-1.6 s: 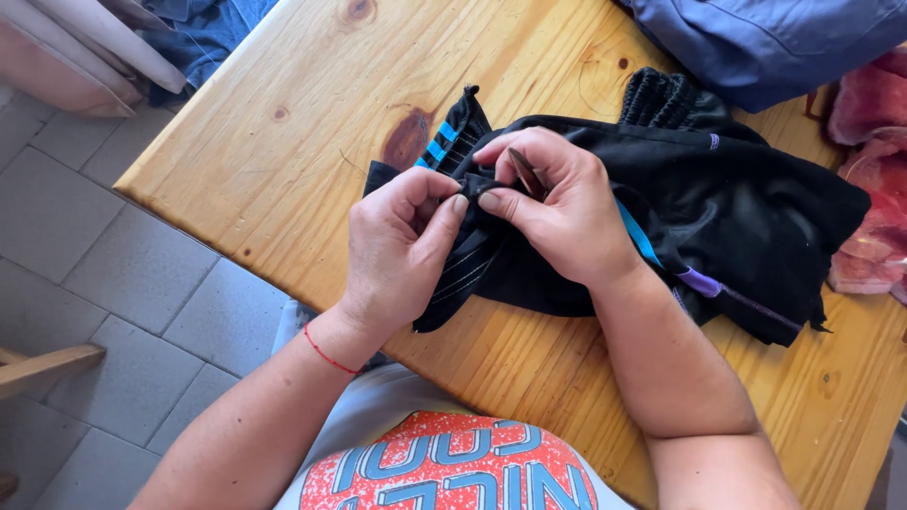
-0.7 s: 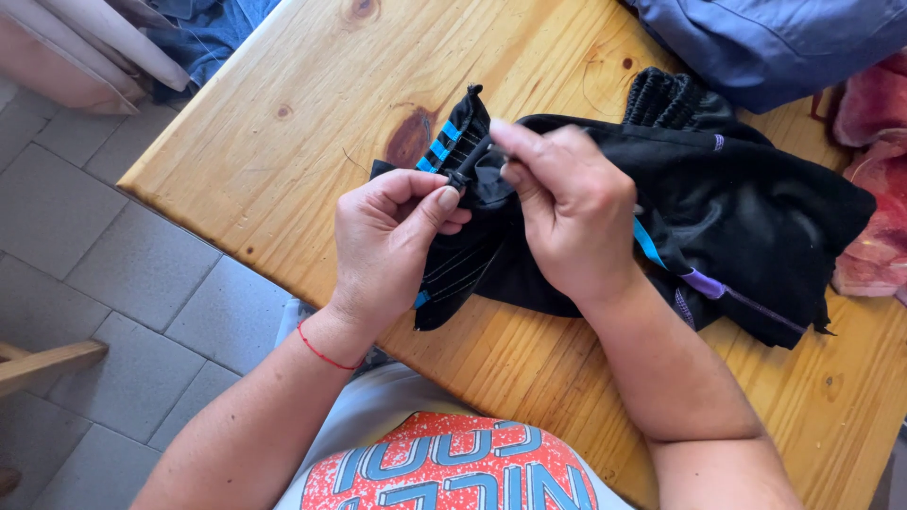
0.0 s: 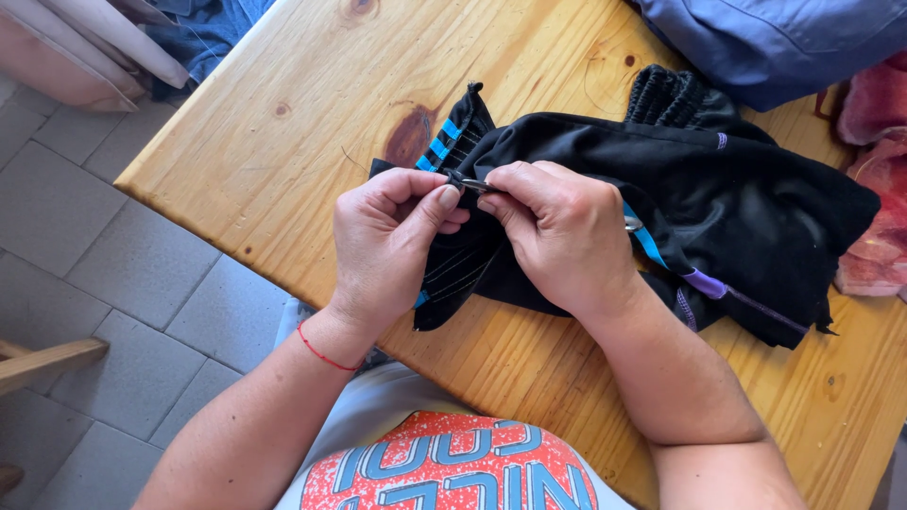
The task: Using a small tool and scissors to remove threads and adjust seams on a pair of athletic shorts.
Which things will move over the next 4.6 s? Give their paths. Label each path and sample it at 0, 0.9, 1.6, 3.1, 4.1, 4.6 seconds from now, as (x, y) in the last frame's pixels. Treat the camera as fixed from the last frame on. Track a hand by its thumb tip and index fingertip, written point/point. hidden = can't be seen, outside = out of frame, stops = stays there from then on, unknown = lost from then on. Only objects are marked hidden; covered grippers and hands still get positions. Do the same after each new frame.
small metal scissors: (527, 195) (507, 195) (506, 199) (491, 202) (537, 187) (525, 177)
left hand: (457, 189)/(459, 184) (456, 188)/(456, 185) (448, 193)/(447, 198) (459, 199)/(460, 196) (460, 197)/(463, 196) (463, 200)/(470, 204)
right hand: (491, 188)/(482, 192) (477, 184)/(469, 193) (473, 188)/(469, 194) (474, 192)/(464, 194) (477, 190)/(491, 189) (479, 177)/(481, 173)

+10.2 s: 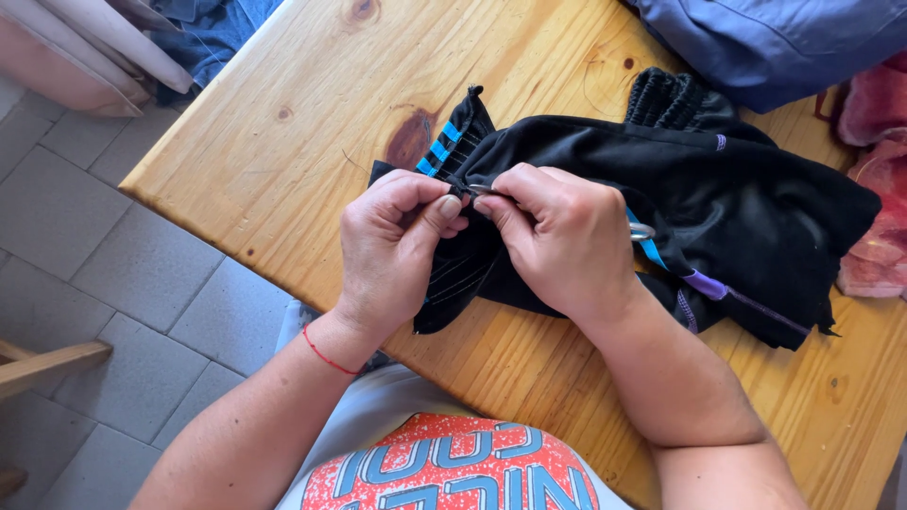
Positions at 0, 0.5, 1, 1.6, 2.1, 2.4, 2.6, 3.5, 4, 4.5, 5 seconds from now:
small metal scissors: (533, 205) (536, 207) (537, 208) (533, 208) (530, 207) (534, 210) (535, 210) (529, 208) (547, 178) (546, 179) (533, 177)
left hand: (452, 197)/(461, 200) (451, 196)/(460, 201) (454, 196)/(461, 201) (455, 197)/(463, 202) (453, 196)/(462, 201) (456, 199)/(463, 200) (458, 199)/(463, 198) (458, 198)/(465, 199) (458, 196)/(468, 198) (460, 197)/(467, 211) (473, 203)/(484, 202)
right hand: (483, 188)/(496, 204) (482, 195)/(499, 210) (484, 197)/(505, 211) (481, 197)/(495, 214) (473, 189)/(491, 205) (480, 197)/(498, 211) (480, 197)/(499, 211) (474, 196)/(489, 213) (489, 190)/(495, 146) (492, 186)/(498, 177) (484, 184)/(483, 168)

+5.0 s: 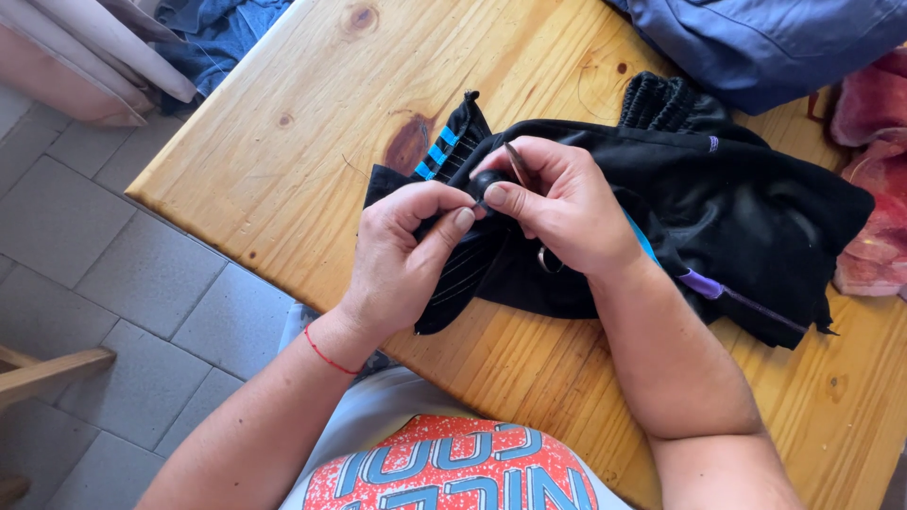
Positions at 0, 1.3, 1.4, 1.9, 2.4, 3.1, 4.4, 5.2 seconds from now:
small metal scissors: (527, 181) (510, 207) (510, 207) (509, 203) (507, 207) (496, 204) (496, 204) (502, 193)
left hand: (469, 207)/(480, 206) (456, 205)/(458, 216) (458, 207)/(456, 218) (467, 213)/(468, 228) (462, 209)/(468, 233) (455, 201)/(463, 225) (466, 209)/(470, 232) (460, 203)/(464, 225)
right hand: (480, 188)/(478, 173) (474, 202)/(468, 200) (474, 202)/(470, 196) (476, 199)/(473, 192) (474, 201)/(475, 203) (478, 194)/(479, 200) (464, 199)/(456, 196) (481, 189)/(480, 197)

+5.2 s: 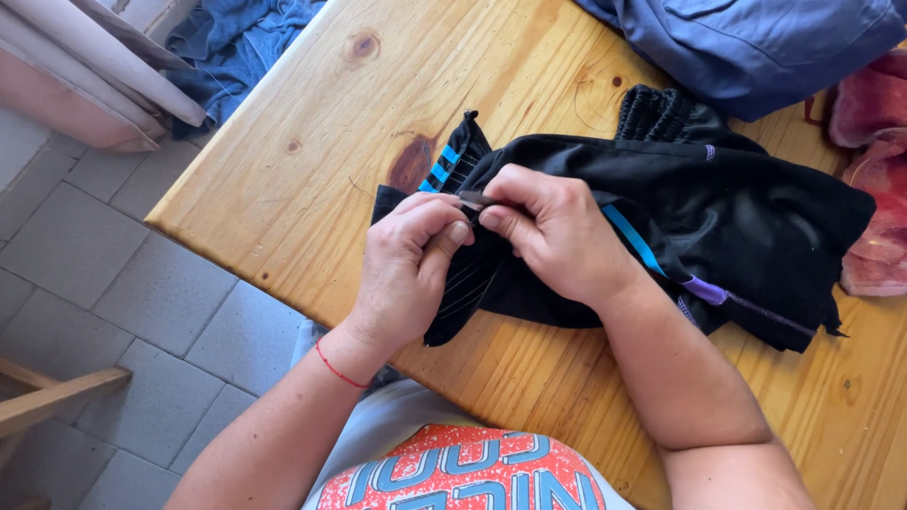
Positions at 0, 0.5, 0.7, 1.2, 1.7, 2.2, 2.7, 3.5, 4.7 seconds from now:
black athletic shorts with blue stripes: (622, 208) (622, 208) (622, 208) (622, 207) (623, 208) (600, 218) (626, 233) (595, 229) (641, 230)
small metal scissors: (503, 207) (498, 220) (494, 216) (503, 202) (509, 200) (627, 173) (651, 195) (633, 210) (743, 255)
left hand: (463, 218)/(468, 239) (461, 219)/(465, 233) (466, 220)/(471, 233) (466, 219)/(469, 236) (462, 223)/(469, 242) (472, 238)/(485, 244) (497, 269)/(506, 276) (297, 250)/(350, 268) (505, 214)/(507, 171)
right hand: (482, 204)/(482, 211) (471, 224)/(475, 217) (473, 219)/(471, 215) (482, 209)/(479, 211) (491, 204)/(494, 204) (590, 175)/(597, 170) (601, 201)/(609, 180) (611, 214)/(613, 205) (527, 189)/(524, 173)

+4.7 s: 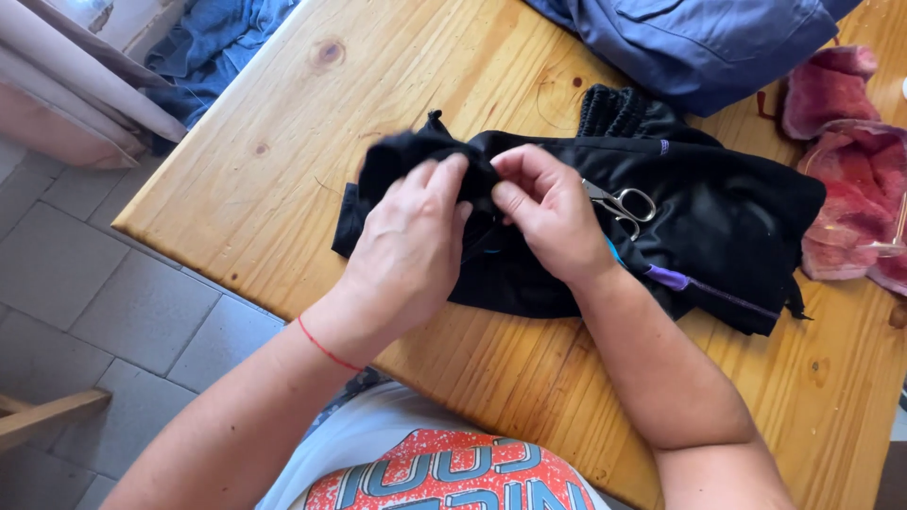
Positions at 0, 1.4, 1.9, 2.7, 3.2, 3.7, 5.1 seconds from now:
black athletic shorts with blue stripes: (595, 220) (557, 208) (557, 210) (556, 202) (589, 193) (548, 209) (550, 208)
left hand: (463, 208)/(464, 166) (467, 223)/(464, 220) (437, 202)/(472, 183) (513, 225)/(474, 238) (466, 222)/(448, 253) (492, 228)/(506, 238) (519, 251)/(525, 262)
right hand: (487, 185)/(483, 170) (573, 188)/(548, 186) (563, 201)/(521, 189) (548, 206)/(519, 204) (510, 164)/(500, 178) (553, 225)/(582, 177) (544, 246)/(544, 203)

